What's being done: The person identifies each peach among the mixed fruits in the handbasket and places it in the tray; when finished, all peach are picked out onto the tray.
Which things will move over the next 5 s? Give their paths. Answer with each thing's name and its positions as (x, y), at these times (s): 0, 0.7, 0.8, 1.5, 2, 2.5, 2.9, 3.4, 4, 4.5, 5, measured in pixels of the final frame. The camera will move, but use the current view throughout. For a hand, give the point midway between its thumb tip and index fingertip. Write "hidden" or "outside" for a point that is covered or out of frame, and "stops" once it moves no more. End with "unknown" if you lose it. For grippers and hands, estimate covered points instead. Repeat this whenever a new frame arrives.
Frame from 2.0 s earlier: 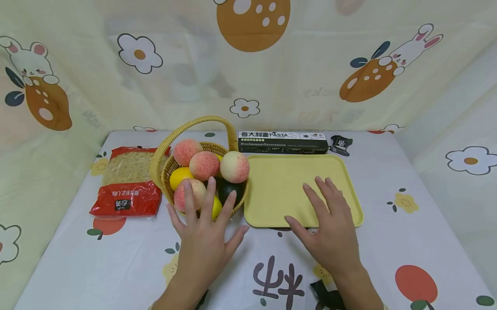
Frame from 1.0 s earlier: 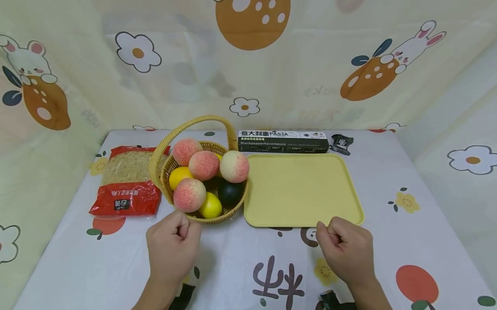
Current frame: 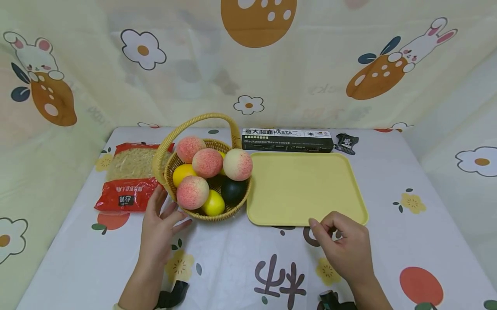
pale cream and pink peach: (238, 164) (238, 164) (238, 164) (238, 164) (238, 164) (237, 166) (236, 165) (238, 169) (250, 172) (293, 179) (306, 167)
right hand: (324, 228) (318, 220) (315, 213) (270, 176) (246, 166) (236, 166) (235, 166) (239, 169) (249, 170) (290, 176) (303, 163)

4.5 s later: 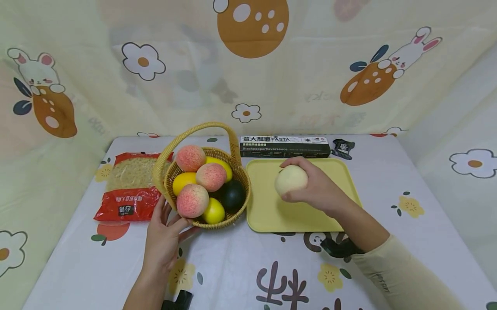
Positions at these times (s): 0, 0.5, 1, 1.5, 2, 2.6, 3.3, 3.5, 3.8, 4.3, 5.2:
pale cream and pink peach: (291, 183) (303, 170) (269, 165) (263, 169) (266, 170) stops
right hand: (289, 180) (300, 167) (268, 165) (263, 167) (269, 165) (287, 167) (304, 199) (303, 206) (280, 199) (241, 181) (213, 182)

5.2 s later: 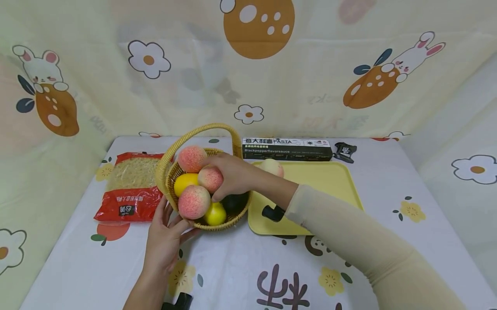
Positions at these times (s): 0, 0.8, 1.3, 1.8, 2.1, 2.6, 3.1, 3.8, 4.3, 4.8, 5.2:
pink and cream peach: (212, 179) (210, 180) (211, 178) (217, 179) (231, 181) (285, 189) (340, 201) (329, 186) (315, 168) (304, 168) (301, 171)
right hand: (215, 183) (214, 185) (215, 182) (218, 183) (230, 185) (280, 191) (331, 199) (323, 185) (311, 169) (302, 169) (300, 170)

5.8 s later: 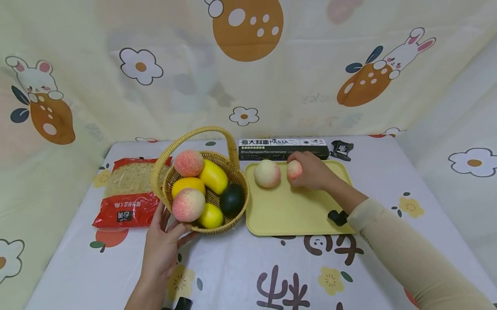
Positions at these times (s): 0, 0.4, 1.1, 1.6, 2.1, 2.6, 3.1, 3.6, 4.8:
right hand: (297, 172) (296, 173) (297, 172) (306, 172) (326, 175) (317, 189) (268, 184) (226, 190) (190, 211)

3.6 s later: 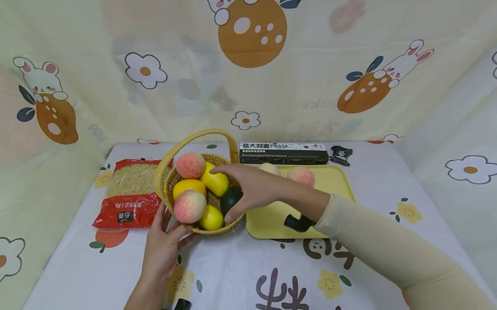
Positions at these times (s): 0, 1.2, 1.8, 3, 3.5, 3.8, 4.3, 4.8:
rosy pink peach: (189, 207) (187, 208) (187, 210) (214, 191) (254, 201) (282, 210) (331, 211) (342, 189)
right hand: (227, 193) (191, 213) (190, 217) (216, 199) (253, 205) (279, 213) (324, 211) (336, 187)

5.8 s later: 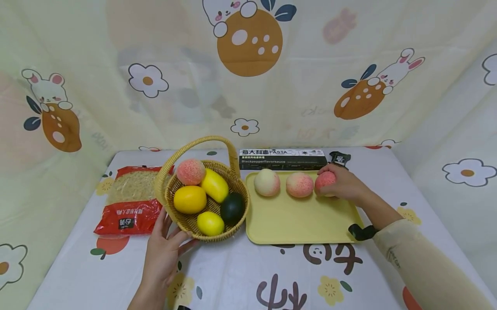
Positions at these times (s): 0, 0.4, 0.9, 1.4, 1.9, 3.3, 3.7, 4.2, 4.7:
right hand: (322, 183) (323, 182) (326, 180) (343, 178) (361, 195) (218, 183) (198, 171) (194, 166) (192, 169)

